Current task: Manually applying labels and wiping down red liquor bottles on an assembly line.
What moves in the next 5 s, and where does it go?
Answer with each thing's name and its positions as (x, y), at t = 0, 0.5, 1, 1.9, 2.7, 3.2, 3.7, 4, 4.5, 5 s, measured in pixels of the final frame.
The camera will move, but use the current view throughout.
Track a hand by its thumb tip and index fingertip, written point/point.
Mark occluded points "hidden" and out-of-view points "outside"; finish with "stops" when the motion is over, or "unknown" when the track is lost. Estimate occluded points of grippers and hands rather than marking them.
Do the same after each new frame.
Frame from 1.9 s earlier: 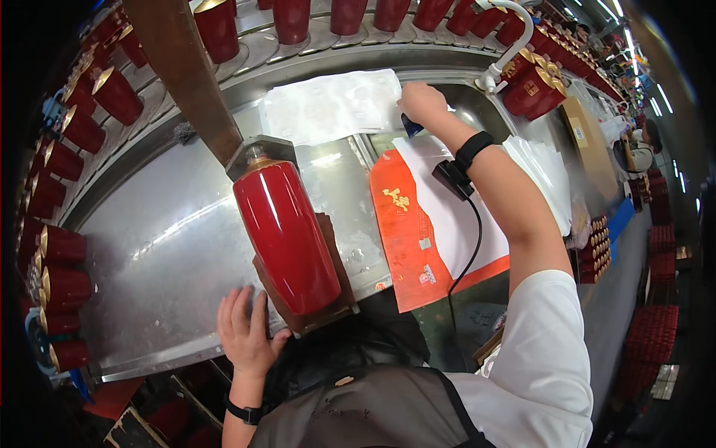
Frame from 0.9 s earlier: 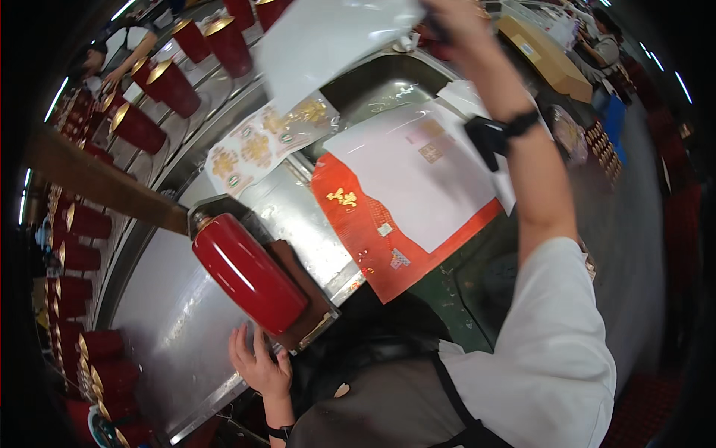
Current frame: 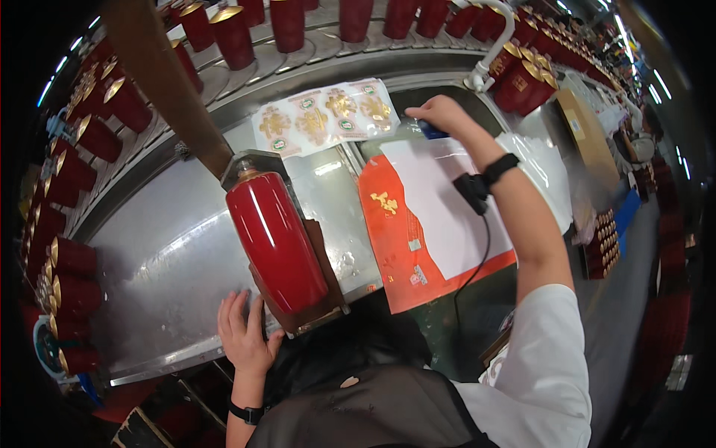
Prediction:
red liquor bottle: (276, 241) (276, 241) (276, 241) (259, 244) (282, 236) (281, 244) stops
blue squeegee card: (432, 129) (415, 126) (492, 124) (509, 107) (356, 235) (349, 205) (360, 309) stops
large gold character decal: (375, 109) (378, 107) (456, 109) (433, 115) (244, 298) (269, 244) stops
right hand: (404, 113)/(427, 123) (391, 122)/(408, 123) (485, 107)/(486, 108) (476, 59)/(457, 49) (286, 220)/(270, 221) (302, 172)/(303, 132) (312, 295)/(312, 221) stops

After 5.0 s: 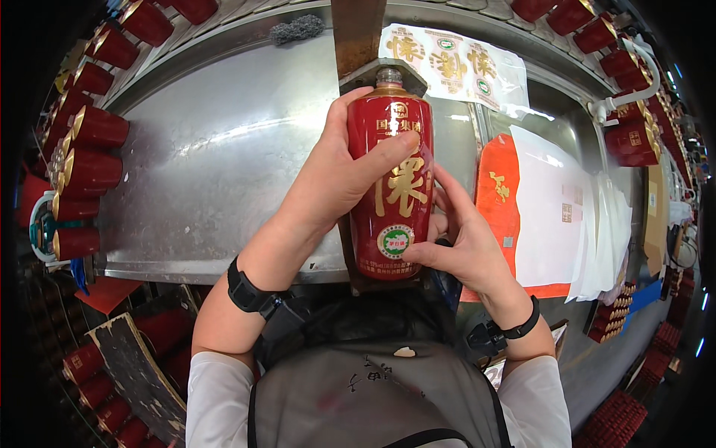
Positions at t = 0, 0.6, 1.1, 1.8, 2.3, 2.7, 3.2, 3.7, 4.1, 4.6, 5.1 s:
red liquor bottle: (390, 183) (391, 183) (390, 187) (388, 175) (389, 172) (388, 175) (386, 168) (387, 179) stops
blue squeegee card: (446, 284) (446, 283) (443, 285) (453, 262) (453, 259) (460, 251) (455, 214) (454, 232) (456, 232) (454, 214) (490, 125)
large gold character decal: (399, 185) (400, 181) (400, 182) (392, 167) (394, 161) (394, 165) (385, 158) (390, 171) (392, 171) (393, 175) (399, 175)
left hand: (414, 137)/(370, 100) (397, 117)/(373, 98) (395, 119)/(374, 99) (392, 154)/(374, 106) (387, 152)/(367, 111) (383, 165)/(365, 116) (394, 221)/(344, 142) (394, 233)/(342, 150) unknown
right hand: (404, 252)/(425, 166) (402, 244)/(424, 162) (402, 245)/(423, 167) (410, 230)/(422, 157) (411, 230)/(418, 155) (422, 213)/(420, 158) (412, 173)/(414, 118) (413, 186)/(414, 128) (416, 186)/(417, 128) (416, 159)/(413, 122) (493, 91)/(476, 77)

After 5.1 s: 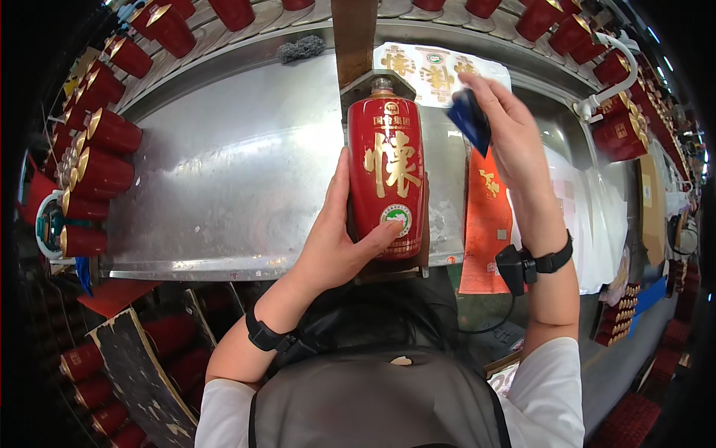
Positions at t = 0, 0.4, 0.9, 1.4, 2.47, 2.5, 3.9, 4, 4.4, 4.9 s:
blue squeegee card: (470, 121) (349, 121) (447, 113) (452, 126) (449, 260) (450, 260) (391, 279) (387, 294) (390, 103) (392, 168)
large gold character decal: (393, 171) (379, 183) (389, 171) (391, 170) (394, 166) (394, 165) (410, 161) (409, 158) (409, 174) (402, 177)
left hand: (396, 224)/(349, 151) (383, 224)/(342, 155) (393, 225)/(344, 152) (398, 227)/(351, 151) (380, 215)/(363, 152) (380, 215)/(364, 153) (390, 237)/(365, 166) (392, 236)/(364, 164) (390, 250)/(358, 171) (391, 259)/(350, 160)
right hand: (468, 89)/(455, 81) (361, 115)/(357, 88) (438, 113)/(439, 99) (443, 129)/(443, 111) (418, 219)/(427, 223) (419, 218)/(428, 222) (413, 292)/(380, 278) (408, 297)/(380, 280) (388, 117)/(378, 91) (398, 172)/(376, 158)

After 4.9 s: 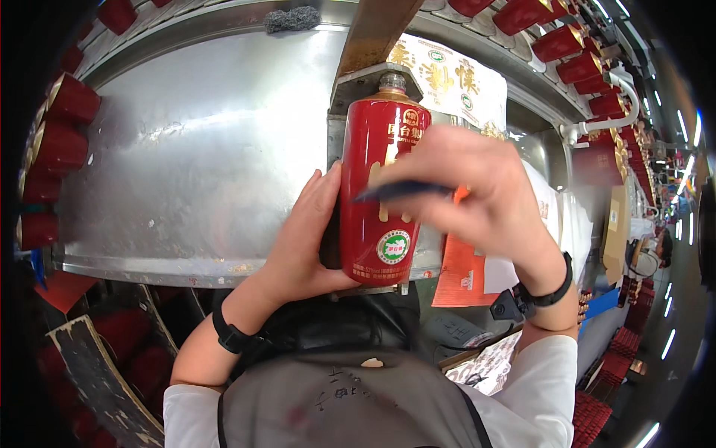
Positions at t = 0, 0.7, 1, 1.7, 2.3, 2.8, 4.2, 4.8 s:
red liquor bottle: (383, 190) (384, 188) (377, 182) (383, 173) (384, 173) (386, 188) stops
blue squeegee card: (403, 190) (482, 106) (446, 162) (391, 280) (436, 282) (458, 259) (399, 228) (447, 165)
large gold character decal: (398, 190) (389, 182) (378, 175) (384, 164) (386, 161) (406, 172) (401, 181) (397, 185)
left hand: (373, 275)/(343, 163) (363, 267)/(350, 162) (355, 259)/(345, 161) (356, 249)/(346, 157) (361, 251)/(346, 162) (374, 252)/(351, 160) (371, 267)/(352, 168) (365, 268)/(348, 170)
right hand: (407, 195)/(387, 177) (471, 124)/(469, 105) (461, 156)/(458, 133) (409, 292)/(397, 290) (450, 283)/(440, 279) (444, 266)/(451, 248) (420, 191)/(406, 172) (419, 237)/(395, 222)

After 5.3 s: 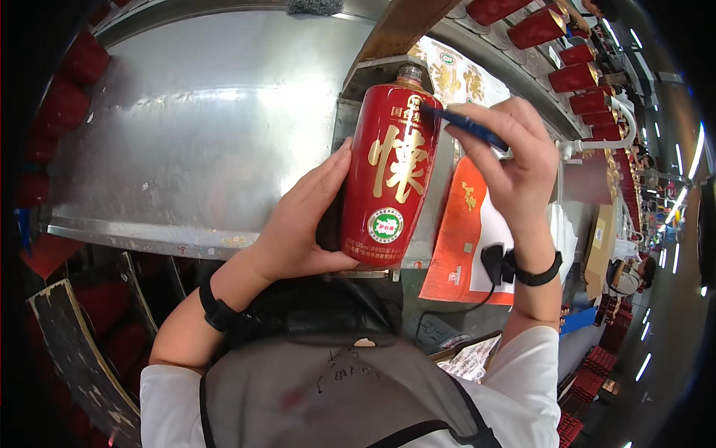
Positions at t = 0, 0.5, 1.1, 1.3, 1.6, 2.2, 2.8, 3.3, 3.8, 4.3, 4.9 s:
red liquor bottle: (390, 174) (387, 174) (388, 174) (386, 172) (388, 175) (386, 170) (382, 177) (363, 157) (363, 154) (364, 155) (377, 170)
blue squeegee card: (463, 125) (425, 147) (355, 264) (348, 277) (412, 194) (488, 143) (389, 187) (439, 280) (523, 280) (532, 246) (538, 207)
large gold character decal: (399, 169) (405, 173) (397, 171) (392, 173) (391, 171) (386, 165) (390, 172) (361, 149) (357, 143) (360, 143) (377, 157)
small square gold decal: (531, 217) (531, 217) (531, 217) (531, 217) (531, 217) (531, 217) (531, 217) (531, 217) (531, 217) (526, 212) (518, 193)
left hand: (359, 251)/(355, 148) (357, 255)/(359, 158) (356, 257)/(355, 152) (351, 255)/(351, 152) (350, 253)/(356, 151) (346, 247)/(355, 150) (347, 252)/(353, 155) (331, 231)/(328, 140) (334, 226)/(329, 136) (333, 227)/(325, 137) (358, 248)/(365, 158)
right hand: (414, 220)/(395, 210) (403, 221)/(382, 211) (420, 207)/(401, 193) (410, 226)/(396, 215) (416, 224)/(402, 221) (444, 185)/(435, 164) (409, 161)/(394, 141) (435, 292)/(435, 258) (537, 252)/(520, 262) (530, 221)/(534, 220) (523, 195)/(528, 194)

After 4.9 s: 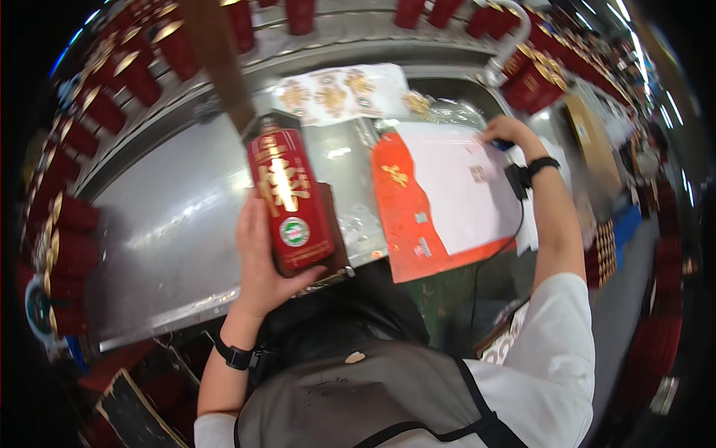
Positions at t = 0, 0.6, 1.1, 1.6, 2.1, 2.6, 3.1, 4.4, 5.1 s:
blue squeegee card: (502, 143) (488, 121) (440, 127) (353, 179) (354, 186) (348, 197) (348, 196) (344, 243) (344, 243)
small square gold decal: (474, 143) (446, 128) (397, 107) (298, 170) (296, 171) (294, 171) (294, 170) (290, 163) (291, 162)
left hand: (317, 265)/(268, 197) (325, 264)/(278, 208) (330, 264)/(257, 194) (316, 236)/(258, 177) (301, 197)/(260, 165) (302, 198)/(264, 161) stops
right hand: (481, 142)/(486, 138) (479, 109)/(481, 106) (404, 91)/(409, 87) (301, 161)/(308, 152) (301, 155)/(307, 135) (294, 169)/(297, 139) (293, 168)/(302, 137) (337, 242)/(344, 221) (333, 238)/(344, 221)

